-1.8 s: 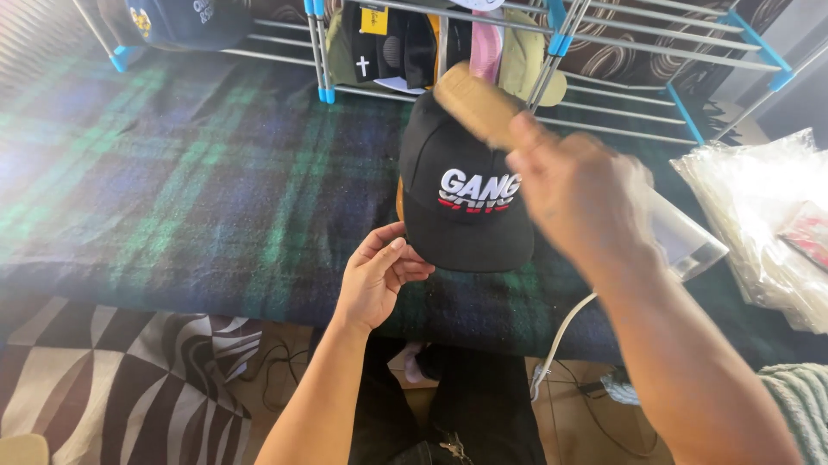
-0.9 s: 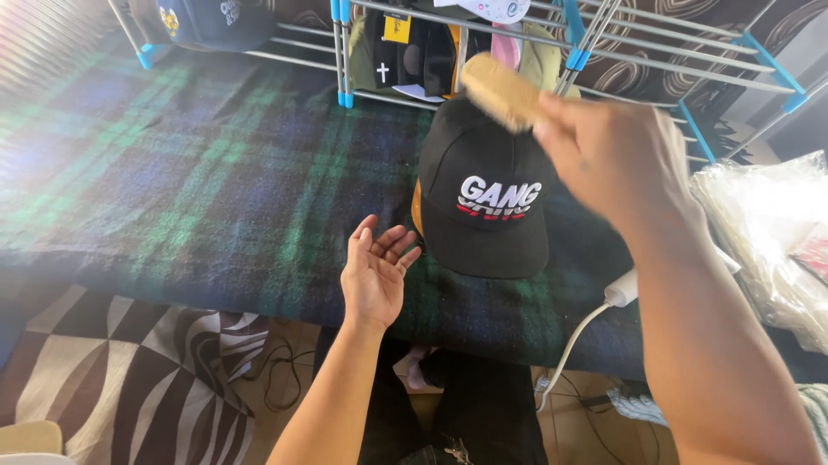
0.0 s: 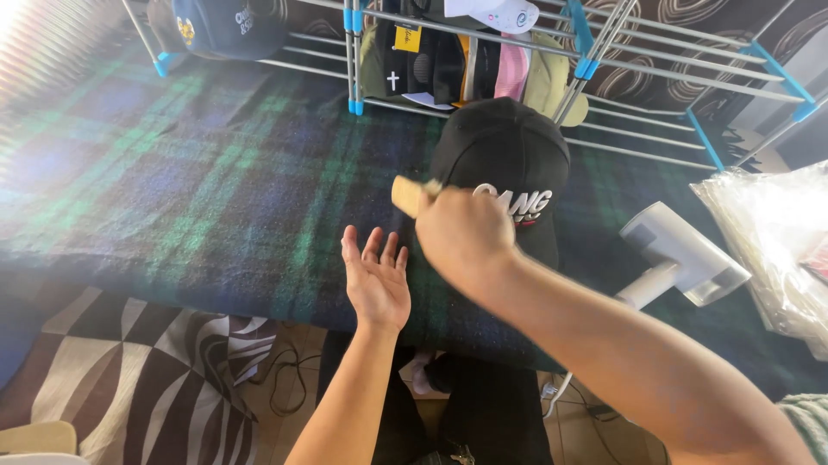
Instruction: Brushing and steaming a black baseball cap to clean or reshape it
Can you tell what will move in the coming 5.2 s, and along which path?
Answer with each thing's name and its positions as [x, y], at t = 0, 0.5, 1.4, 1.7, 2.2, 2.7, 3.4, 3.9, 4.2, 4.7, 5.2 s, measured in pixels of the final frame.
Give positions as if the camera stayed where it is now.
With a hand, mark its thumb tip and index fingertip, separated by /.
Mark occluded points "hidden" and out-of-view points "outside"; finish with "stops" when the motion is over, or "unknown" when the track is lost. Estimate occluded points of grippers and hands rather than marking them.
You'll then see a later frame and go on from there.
wooden brush: [413, 198] [425, 120] [512, 108] [413, 200] [452, 256] [570, 309] [585, 260] [550, 145] [624, 185] [567, 239] [565, 169]
black GANG baseball cap: [505, 172] [505, 172] [505, 172] [505, 172] [505, 172] [505, 172] [542, 183] [555, 188] [547, 191] [561, 187] [553, 192]
left hand: [341, 241]/[347, 225] [339, 241]/[345, 224] [337, 242]/[345, 225] [335, 242]/[345, 225] [330, 243]/[345, 226] [339, 244]/[356, 224] [434, 240]/[444, 240] [449, 247]/[450, 240] [446, 247]/[447, 239] [431, 245]/[428, 227] [435, 250]/[427, 230]
right hand: [440, 217]/[441, 228] [458, 147]/[466, 153] [557, 133]/[540, 136] [442, 226]/[439, 218] [495, 279]/[485, 264] [625, 332]/[601, 319] [626, 296]/[616, 280] [572, 196]/[569, 183] [622, 237]/[624, 211] [578, 293]/[574, 270] [583, 228]/[587, 198]

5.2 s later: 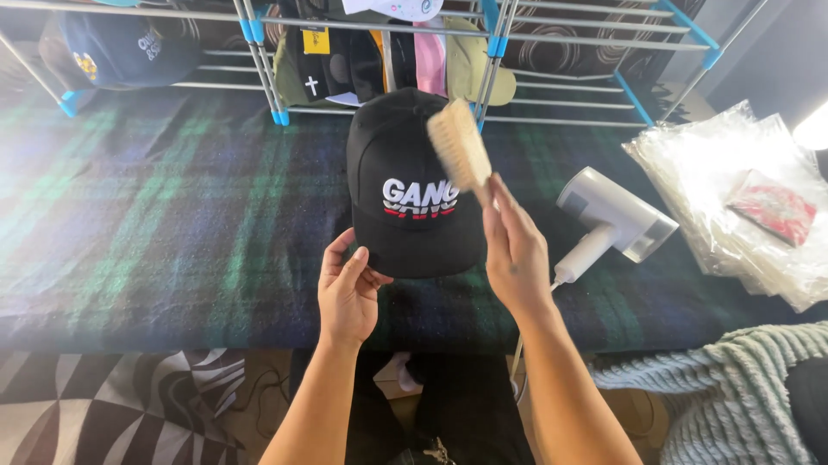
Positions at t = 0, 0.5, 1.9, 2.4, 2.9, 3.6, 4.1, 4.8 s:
wooden brush: [464, 152] [490, 186] [467, 126] [496, 106] [494, 152] [511, 160] [445, 104] [341, 243]
black GANG baseball cap: [414, 183] [411, 182] [405, 184] [407, 186] [408, 186] [396, 185] [379, 192] [328, 188]
left hand: [361, 252]/[352, 233] [359, 250]/[351, 232] [359, 250]/[352, 235] [359, 252]/[353, 236] [358, 251]/[351, 237] [357, 250]/[351, 237] [357, 250]/[351, 237] [313, 247]/[325, 234]
right hand: [490, 209]/[492, 178] [496, 238]/[503, 210] [500, 174]/[501, 153] [527, 149]/[524, 134] [509, 198]/[508, 181] [528, 198]/[520, 182] [490, 153]/[485, 126] [396, 263]/[367, 243]

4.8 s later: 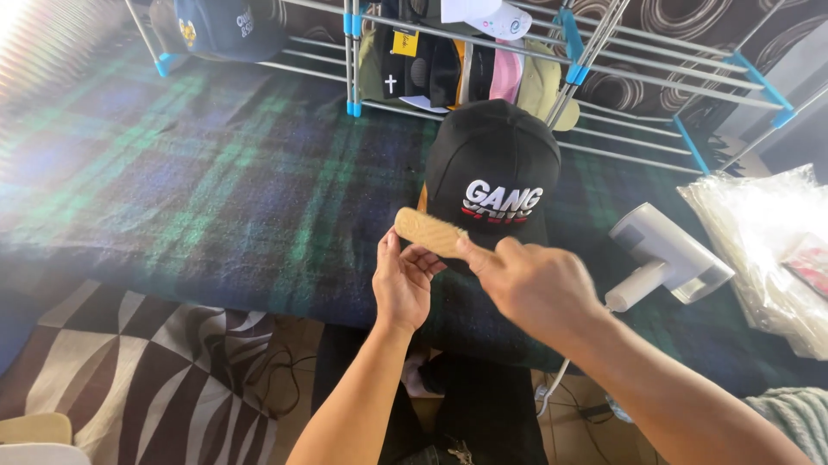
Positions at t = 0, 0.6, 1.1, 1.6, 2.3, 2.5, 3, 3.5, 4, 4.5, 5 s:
wooden brush: [435, 235] [400, 210] [394, 223] [411, 147] [424, 156] [425, 208] [612, 266] [564, 258] [474, 235] [474, 248] [641, 178]
black GANG baseball cap: [493, 181] [493, 181] [493, 181] [493, 181] [493, 181] [493, 181] [493, 181] [522, 190] [534, 184] [517, 185] [506, 189]
left hand: [388, 236]/[399, 226] [368, 242]/[389, 230] [363, 235]/[393, 224] [351, 244]/[354, 235] [346, 242]/[360, 229] [344, 244]/[361, 230] [359, 242]/[380, 222] [378, 237]/[421, 228] [382, 237]/[414, 234] [394, 235]/[429, 231] [396, 236]/[434, 232]
right hand: [484, 262]/[459, 239] [438, 241]/[430, 223] [434, 242]/[425, 235] [418, 184]/[420, 190] [457, 187]/[452, 161] [463, 233]/[451, 216] [663, 300]/[648, 274] [599, 296]/[590, 278] [516, 251]/[515, 239] [527, 260]/[517, 243] [670, 228]/[675, 212]

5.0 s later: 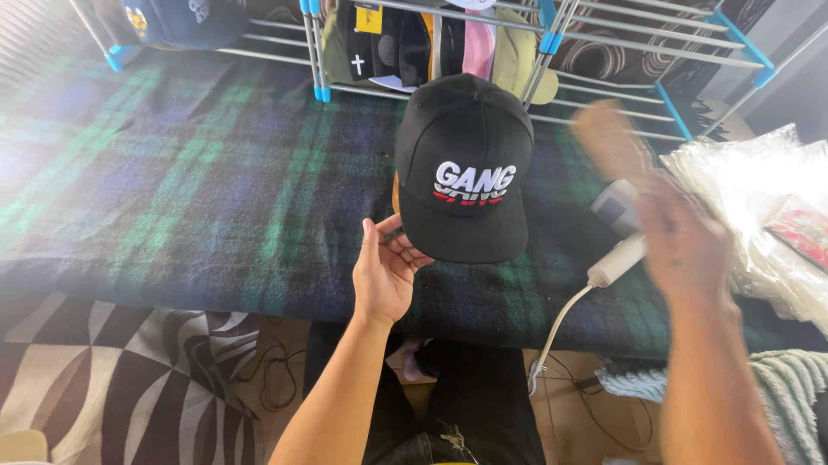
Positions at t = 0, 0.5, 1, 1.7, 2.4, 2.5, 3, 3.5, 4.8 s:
wooden brush: [616, 146] [612, 105] [584, 96] [533, 156] [567, 141] [520, 120] [506, 84] [446, 257] [554, 170]
left hand: [365, 223]/[406, 216] [362, 223]/[401, 214] [359, 223]/[397, 214] [361, 223]/[400, 215] [363, 223]/[401, 213] [360, 223]/[399, 214] [358, 224]/[392, 212] [320, 234]/[343, 217] [423, 227]/[387, 159]
right hand: [646, 197]/[651, 180] [633, 156]/[646, 137] [607, 138]/[609, 132] [550, 212]/[550, 191] [588, 209]/[589, 183] [551, 180]/[552, 154] [532, 138]/[539, 108] [505, 271]/[492, 259] [500, 170]/[491, 166]

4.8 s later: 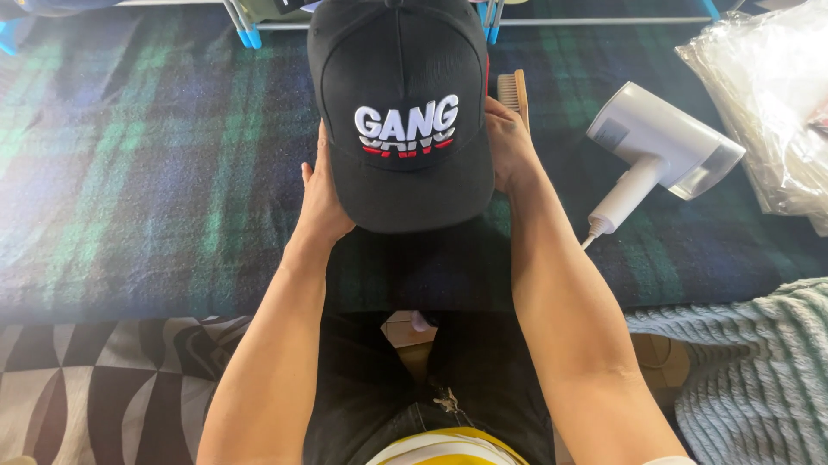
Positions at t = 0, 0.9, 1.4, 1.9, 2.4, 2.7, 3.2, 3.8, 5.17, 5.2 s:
black GANG baseball cap: [401, 110] [376, 109] [377, 83] [388, 98] [390, 120] [388, 120] [371, 97] [416, 71] [413, 80] [412, 78]
left hand: [378, 192]/[320, 116] [389, 211]/[358, 138] [340, 244]/[326, 189] [336, 184]/[332, 131] [372, 236]/[333, 182] [435, 231]/[398, 187] [432, 189]/[371, 151] [373, 190]/[377, 131] [376, 192]/[362, 105] [376, 192]/[362, 106]
right hand: [466, 105]/[454, 101] [471, 120]/[445, 95] [465, 112]/[461, 101] [467, 128]/[457, 118] [464, 83]/[453, 73] [437, 21]/[427, 17] [472, 24]/[455, 34] [513, 127]/[491, 126] [503, 78]/[476, 79] [501, 74]/[476, 76]

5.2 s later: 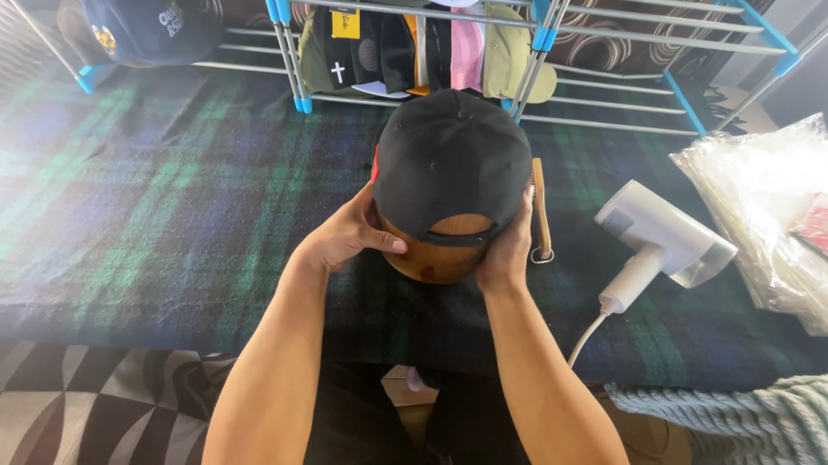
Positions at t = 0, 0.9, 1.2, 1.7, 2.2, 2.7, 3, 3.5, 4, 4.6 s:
wooden brush: [540, 205] [540, 205] [540, 205] [540, 193] [530, 104] [382, 157] [456, 118] [362, 254] [432, 79] [357, 103]
black GANG baseball cap: [453, 163] [439, 152] [450, 158] [442, 163] stops
wooden hat block: [437, 256] [417, 247] [421, 251] [397, 260] [384, 261] [382, 263] [387, 267] [367, 269] stops
left hand: [406, 255]/[402, 177] [398, 248]/[400, 168] [400, 247]/[400, 167] [417, 268]/[367, 221] [404, 267]/[371, 218] [402, 267]/[373, 222] [404, 268]/[376, 223] [368, 273]/[386, 271] [338, 267]/[347, 244] [290, 258]/[281, 241]
right hand: [531, 170]/[504, 165] [521, 177]/[481, 162] [527, 186]/[482, 168] [543, 237]/[555, 241] [579, 183]/[593, 131] [455, 225]/[434, 166] [533, 180]/[513, 124] [454, 296]/[404, 263] [504, 108]/[493, 73] [434, 154]/[442, 127]

